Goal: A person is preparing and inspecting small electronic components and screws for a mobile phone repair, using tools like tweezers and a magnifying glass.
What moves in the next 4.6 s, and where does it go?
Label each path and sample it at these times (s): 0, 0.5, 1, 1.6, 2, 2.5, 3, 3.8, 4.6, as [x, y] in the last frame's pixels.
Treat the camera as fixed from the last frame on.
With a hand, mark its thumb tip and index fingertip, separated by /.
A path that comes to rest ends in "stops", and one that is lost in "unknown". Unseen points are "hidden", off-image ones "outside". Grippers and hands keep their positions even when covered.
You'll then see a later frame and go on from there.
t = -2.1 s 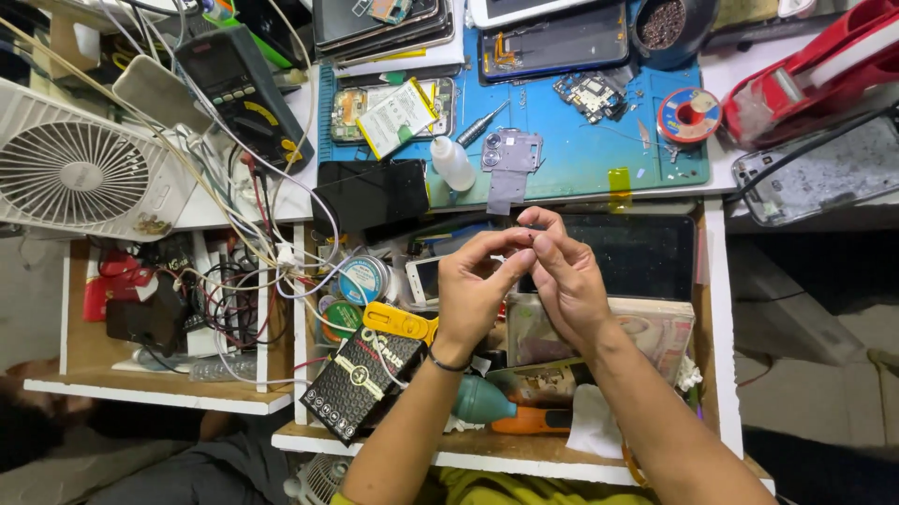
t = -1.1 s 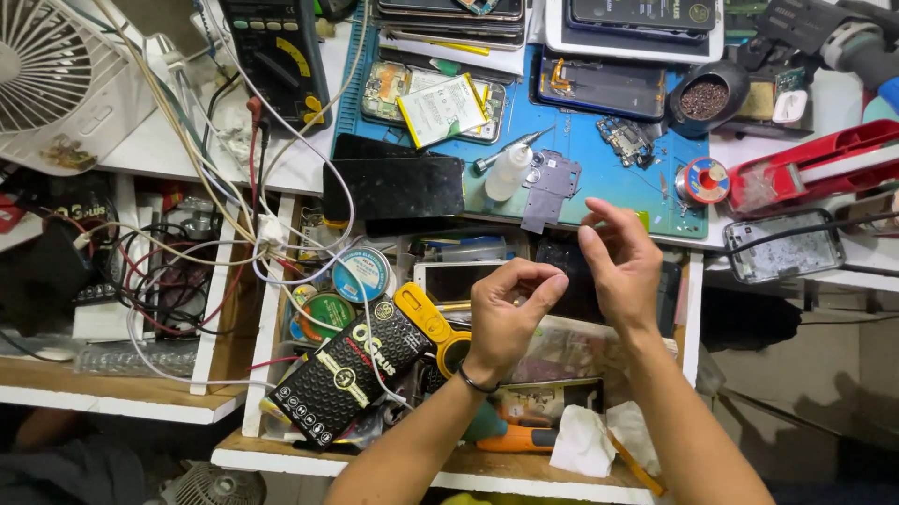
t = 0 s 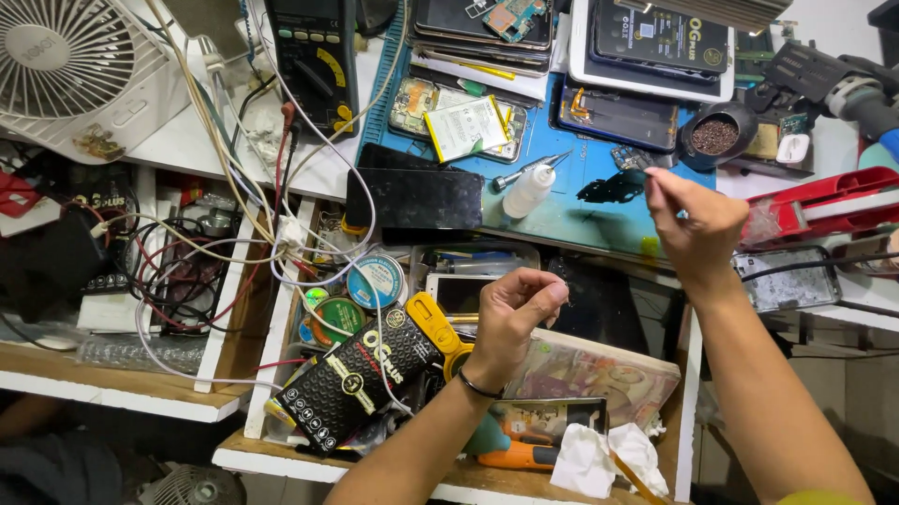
dark plastic phone motherboard cover: [615, 187] [590, 202] [582, 202] [619, 163] [666, 90] [667, 37] stops
right hand: [649, 182]/[647, 175] [611, 208]/[614, 206] [603, 220]/[595, 217] [641, 166]/[643, 159] [691, 89]/[689, 93] [697, 30]/[697, 56] [683, 68]/[686, 61] [598, 207]/[608, 216] [594, 205]/[607, 213]

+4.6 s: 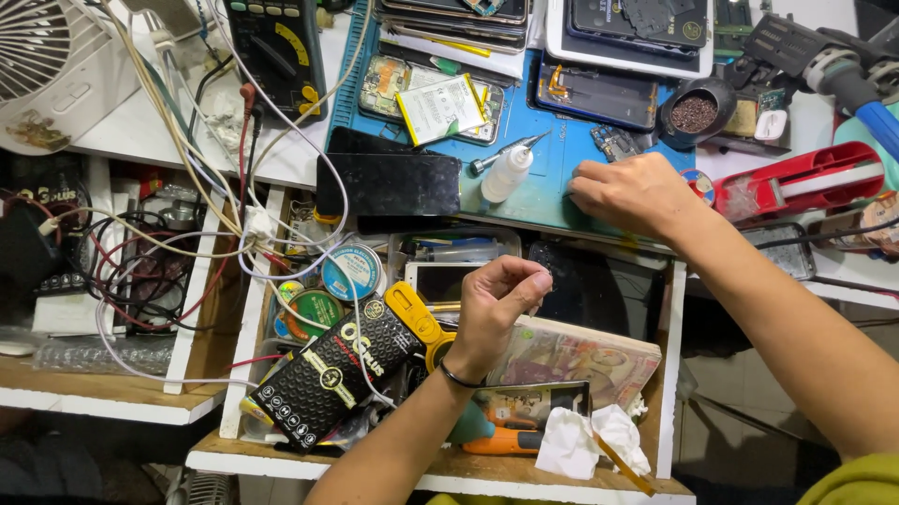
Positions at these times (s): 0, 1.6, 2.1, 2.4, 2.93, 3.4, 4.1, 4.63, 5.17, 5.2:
tiny electronic component: [549, 279] [553, 278] [552, 274] [550, 276] [549, 274] [582, 297] [581, 300] [578, 295] [592, 287] [592, 285]
left hand: [547, 278]/[549, 274] [554, 273]/[552, 273] [552, 271]/[550, 271] [550, 272]/[548, 270] [547, 274]/[546, 273] [579, 302]/[578, 303] [585, 299]/[582, 289] [576, 292]/[575, 285] [468, 257]/[453, 210] [450, 258]/[440, 218]

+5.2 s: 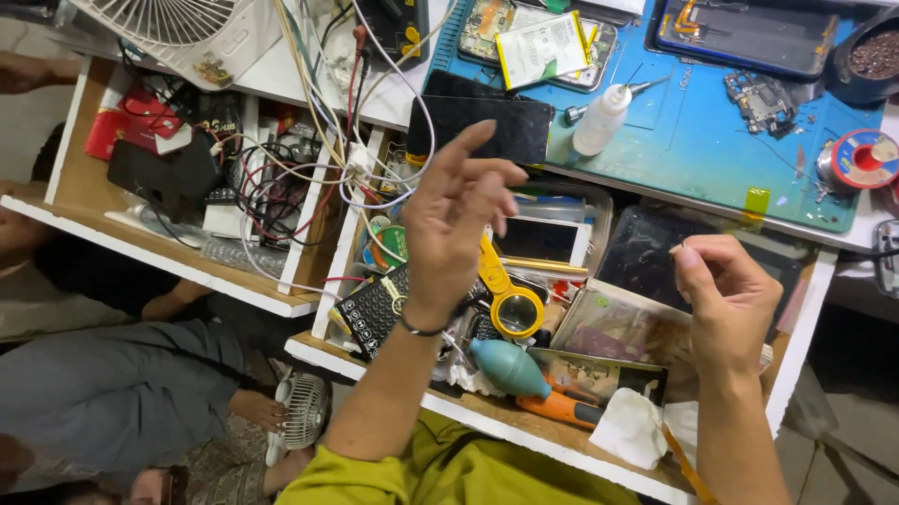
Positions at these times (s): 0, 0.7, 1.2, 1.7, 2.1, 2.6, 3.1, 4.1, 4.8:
tiny electronic component: [676, 248] [676, 249] [678, 247] [682, 244] [707, 241] [760, 229] [621, 266] [634, 326] [641, 330]
round blue tin lid with white inside: [431, 211] [443, 216] [434, 211] [542, 213] [535, 205] stops
flat box with banknote print: [649, 331] [649, 331] [649, 331] [649, 331] [649, 331] [664, 345] [658, 346] [665, 389] [676, 397]
left hand: [501, 184]/[497, 142] [435, 239]/[461, 196] [434, 236]/[454, 180] [540, 246]/[534, 195] [560, 268]/[562, 228] [607, 331]/[616, 310] [566, 299]/[611, 259] [533, 218]/[547, 209] [585, 228]/[588, 234]
right hand: [683, 249]/[675, 260] [681, 249]/[676, 257] [682, 247]/[678, 249] [685, 244]/[681, 249] [711, 241]/[707, 245] [762, 233]/[756, 244] [631, 264]/[626, 265] [634, 334]/[637, 328] [643, 339]/[643, 334]

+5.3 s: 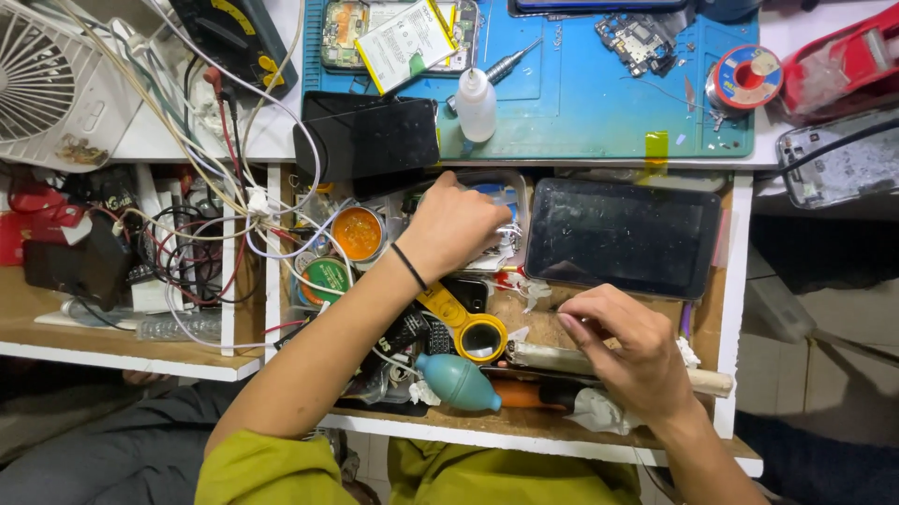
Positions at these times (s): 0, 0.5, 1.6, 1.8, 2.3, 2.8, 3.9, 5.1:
tiny electronic component: [559, 313] [543, 286] [466, 269] [503, 245] [545, 205] [549, 205] [561, 193] [579, 200]
metal tweezers: hidden [468, 226] [447, 252] [483, 268] [490, 266] [306, 251] [301, 243] [490, 266]
flat box with banknote print: [618, 368] [608, 339] [599, 319] stops
left hand: [495, 230]/[486, 226] [492, 218]/[488, 214] [459, 249]/[459, 223] [490, 255]/[498, 224] [513, 272]/[503, 228] [331, 248]/[332, 232] [329, 241]/[328, 243] [514, 259]/[508, 257]
right hand: [562, 322]/[562, 317] [547, 285]/[543, 286] [469, 272]/[468, 277] [505, 247]/[500, 256] [548, 210]/[535, 217] [555, 209]/[548, 205] [567, 197]/[563, 196] [584, 192]/[577, 217]

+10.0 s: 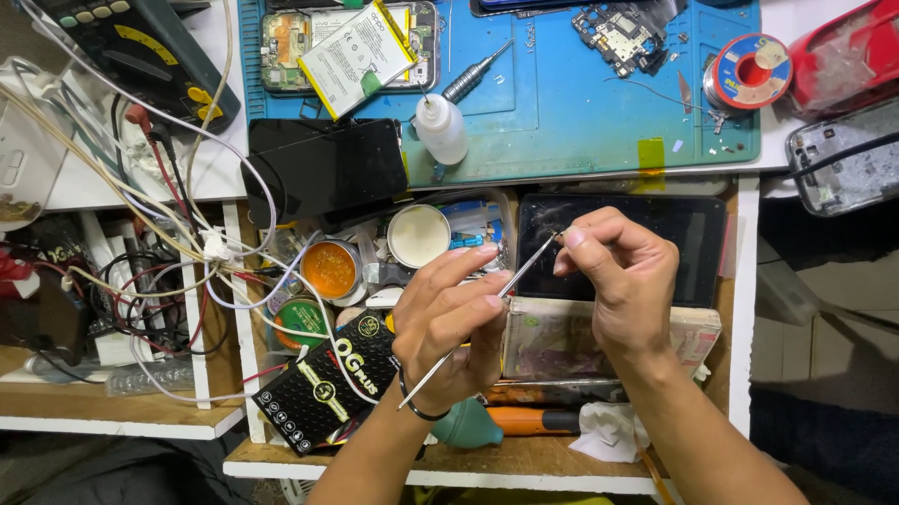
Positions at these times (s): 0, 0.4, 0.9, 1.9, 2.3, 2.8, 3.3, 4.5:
metal tweezers: [476, 321] [475, 322] [475, 323] [294, 358] [269, 301] [282, 282] [256, 296] [262, 341]
left hand: [504, 307]/[503, 305] [503, 310]/[502, 305] [503, 309]/[501, 306] [334, 331]/[318, 323] [298, 296]/[299, 300] [314, 283]/[317, 283] [286, 287]/[285, 286] [298, 322]/[299, 314]

